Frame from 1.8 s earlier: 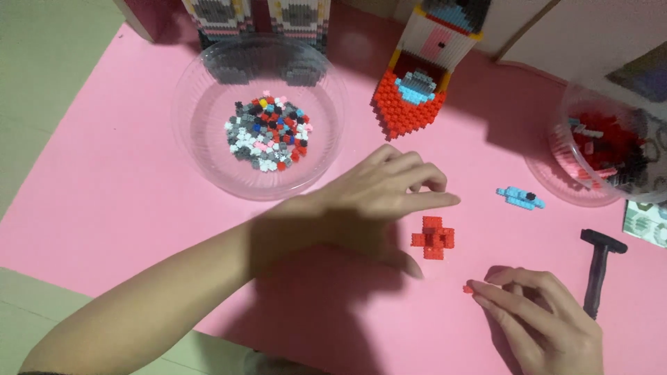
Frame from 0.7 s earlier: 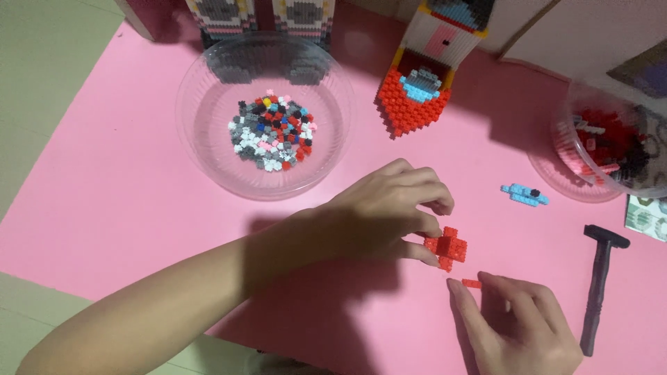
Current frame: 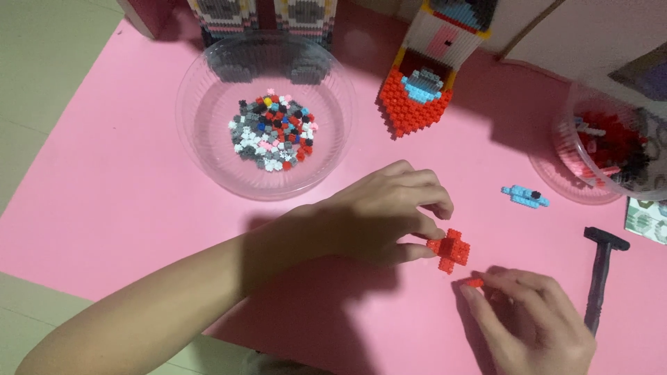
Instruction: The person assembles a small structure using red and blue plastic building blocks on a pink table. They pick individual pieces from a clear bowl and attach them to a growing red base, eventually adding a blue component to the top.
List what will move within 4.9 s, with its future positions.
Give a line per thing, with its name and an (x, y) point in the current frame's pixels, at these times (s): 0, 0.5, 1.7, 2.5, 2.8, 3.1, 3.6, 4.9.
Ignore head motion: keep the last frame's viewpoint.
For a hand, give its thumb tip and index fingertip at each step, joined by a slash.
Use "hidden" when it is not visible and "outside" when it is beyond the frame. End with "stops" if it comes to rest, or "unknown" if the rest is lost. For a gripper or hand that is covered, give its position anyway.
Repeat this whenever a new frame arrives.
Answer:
red cross-shaped block base: (450, 250) (452, 247) (473, 216) (496, 205) (515, 209) (522, 213) (526, 210) (496, 237)
small red brick: (473, 282) (465, 249) hidden hidden hidden hidden hidden hidden
left hand: (427, 253)/(431, 243) (428, 249)/(435, 244) (448, 218)/(442, 204) (428, 204)/(453, 201) (474, 215)/(462, 207) (468, 212)/(456, 210) (476, 214)/(462, 199) (469, 227)/(480, 214)
right hand: (467, 278)/(482, 274) (466, 262)/(469, 239) (449, 254)/(467, 202) (485, 224)/(492, 213) (484, 226)/(498, 220) (489, 229)/(504, 221) (495, 228)/(507, 219) (474, 261)/(486, 236)

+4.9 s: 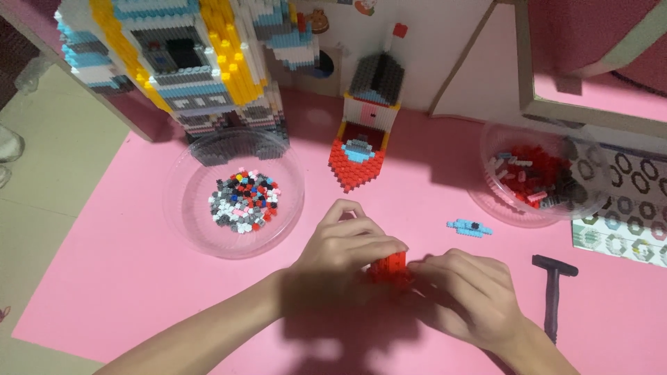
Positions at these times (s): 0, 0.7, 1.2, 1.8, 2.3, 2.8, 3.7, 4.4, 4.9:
red cross-shaped block base: (389, 270) (388, 258) (385, 275) (395, 264) (392, 265) (391, 262) (384, 263) (397, 255) (396, 258)
small grey brick: hidden hidden hidden hidden hidden (424, 266) (395, 263) (401, 271) (405, 269)
left hand: (393, 263)/(401, 251) (393, 257)/(404, 238) (409, 293)/(387, 274) (391, 265)/(385, 266) (398, 280)/(403, 250) (399, 270)/(394, 259) (397, 272)/(385, 265) (394, 261)/(403, 255) (399, 268)/(403, 249)
right hand: (405, 292)/(412, 269) (405, 281)/(416, 252) (436, 286)/(424, 257) (541, 174)/(537, 172) (550, 183)/(554, 174) (417, 277)/(415, 261) (389, 283)/(389, 266) (394, 280)/(403, 252) (400, 277)/(407, 256)

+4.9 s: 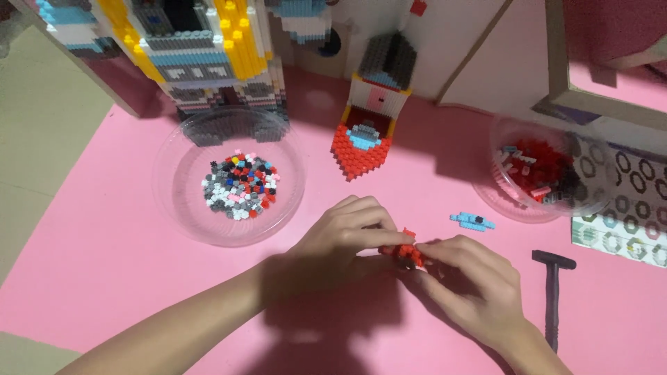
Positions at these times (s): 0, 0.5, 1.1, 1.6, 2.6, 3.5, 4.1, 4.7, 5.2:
red cross-shaped block base: (404, 251) (416, 245) (408, 273) (406, 270) (402, 264) (394, 259) stops
small grey brick: (407, 261) (413, 246) (408, 249) (423, 227) stops
small grey brick: hidden hidden hidden hidden (442, 247) (403, 258) (400, 259) (403, 257) (399, 253)
left hand: (406, 261)/(413, 242) (409, 255)/(407, 232) (414, 271)/(414, 255) (411, 281)/(412, 256) (401, 273)/(393, 256) (399, 268)/(383, 259) (395, 274)/(380, 261) (398, 272)/(388, 263) (396, 270)/(393, 259)
right hand: (407, 271)/(416, 249) (416, 254)/(428, 248) (537, 201)/(535, 205) (565, 174)/(564, 181) (439, 259)/(438, 242) (399, 274)/(409, 243) (392, 272)/(396, 246) (397, 270)/(403, 246) (401, 272)/(397, 255)

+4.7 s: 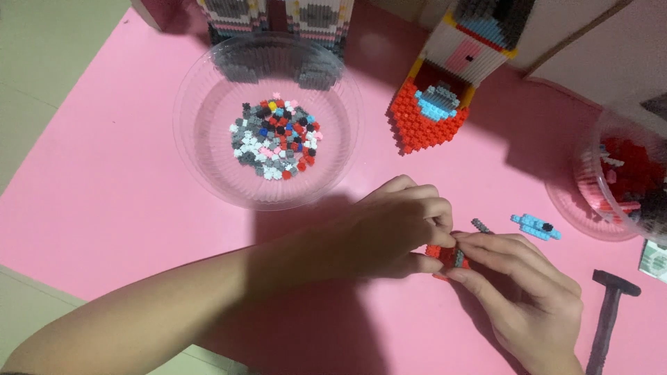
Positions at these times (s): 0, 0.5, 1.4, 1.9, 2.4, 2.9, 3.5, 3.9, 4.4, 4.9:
red cross-shaped block base: (446, 257) (444, 258) (450, 254) (453, 247) (460, 252) (461, 252) (455, 254) (451, 254) stops
small grey brick: (480, 226) (480, 226) (480, 224) (478, 229) (477, 235) (476, 247) (467, 254) stops
left hand: (448, 274)/(434, 259) (444, 270)/(440, 256) (454, 267)/(452, 258) (467, 262)/(466, 250) (467, 264)/(467, 255) (463, 271)/(470, 252) (455, 263)/(448, 250) (456, 265)/(453, 244) (453, 266)/(443, 251) (454, 267)/(444, 253)
right hand: (448, 271)/(462, 247) (454, 276)/(453, 256) (492, 241)/(490, 210) (495, 247)/(488, 228) (489, 250)/(486, 229) (481, 261)/(486, 241) (467, 271)/(469, 249) (469, 273)/(473, 264) (468, 269)/(463, 244) (472, 271)/(470, 251)

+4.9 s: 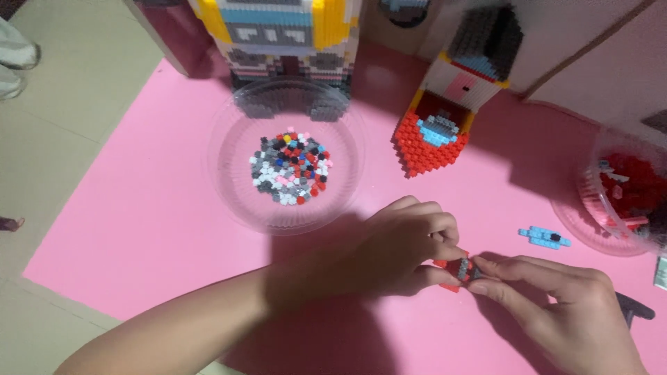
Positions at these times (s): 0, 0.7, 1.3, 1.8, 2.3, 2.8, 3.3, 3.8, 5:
red cross-shaped block base: (454, 273) (468, 271) (484, 302) (490, 296) (484, 287) (484, 281) (474, 273) (490, 259) (495, 245)
small grey brick: (474, 273) (485, 261) (493, 281) (504, 277) (505, 270) (501, 259) (499, 259) (492, 283) (471, 248)
small grey brick: (463, 269) (470, 256) (478, 277) (488, 272) (492, 263) (494, 261) (490, 268) (496, 273) (482, 239)
left hand: (461, 287)/(451, 274) (467, 280)/(464, 265) (482, 296)/(463, 297) (482, 310)/(502, 240) (468, 274)/(491, 252) (471, 272)/(485, 255) (453, 256)/(479, 255) (461, 253)/(470, 246) (469, 269)/(482, 222)
right hand: (480, 291)/(477, 271) (459, 301)/(477, 245) (463, 310)/(481, 269) (465, 310)/(496, 260) (471, 293)/(499, 254) (468, 290)/(491, 244) (466, 290)/(485, 258) (492, 275)/(511, 256) (497, 271)/(519, 256)

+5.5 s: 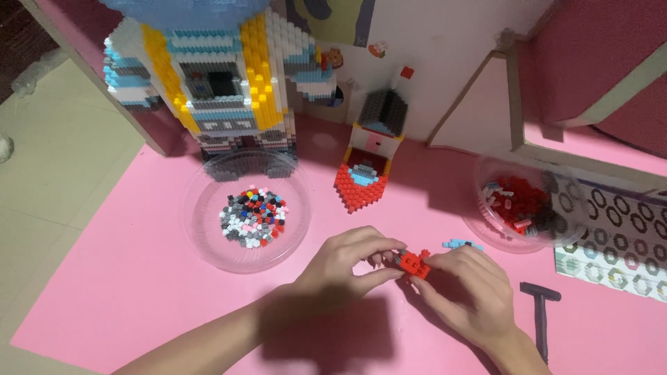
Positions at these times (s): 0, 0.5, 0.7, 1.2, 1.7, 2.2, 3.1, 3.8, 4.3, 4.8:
red cross-shaped block base: (414, 265) (407, 271) (398, 281) (399, 285) (405, 269) (424, 248) (423, 251) (430, 274) (430, 281) (431, 282)
small grey brick: (397, 259) (395, 257) (392, 265) hidden hidden hidden (428, 236) (448, 275) hidden hidden
small grey brick: (402, 253) (404, 253) (402, 263) hidden hidden hidden (418, 235) (440, 272) hidden hidden
light blue block piece with black stud: (462, 245) (462, 245) (462, 245) (462, 245) (462, 245) (462, 245) (472, 267) (456, 265) (446, 269) (445, 271)
small black hammer: (541, 330) (541, 330) (541, 330) (541, 330) (564, 309) (579, 314) (606, 324) stops
left hand: (400, 273)/(404, 249) (405, 300)/(412, 240) (393, 293)/(411, 254) (411, 293)/(408, 267) (419, 279)/(416, 251) (439, 264)/(439, 231) (434, 270)/(431, 228) (420, 293)/(447, 254) (441, 308)/(442, 258) (442, 308)/(443, 248)
right hand: (410, 278)/(427, 265) (403, 285)/(423, 278) (393, 295)/(415, 292) (400, 319)/(416, 295) (504, 323)/(518, 331) (537, 294)/(553, 300) (477, 277)/(483, 262) (467, 277)/(467, 262) (461, 270)/(448, 267) (458, 274)/(446, 264)

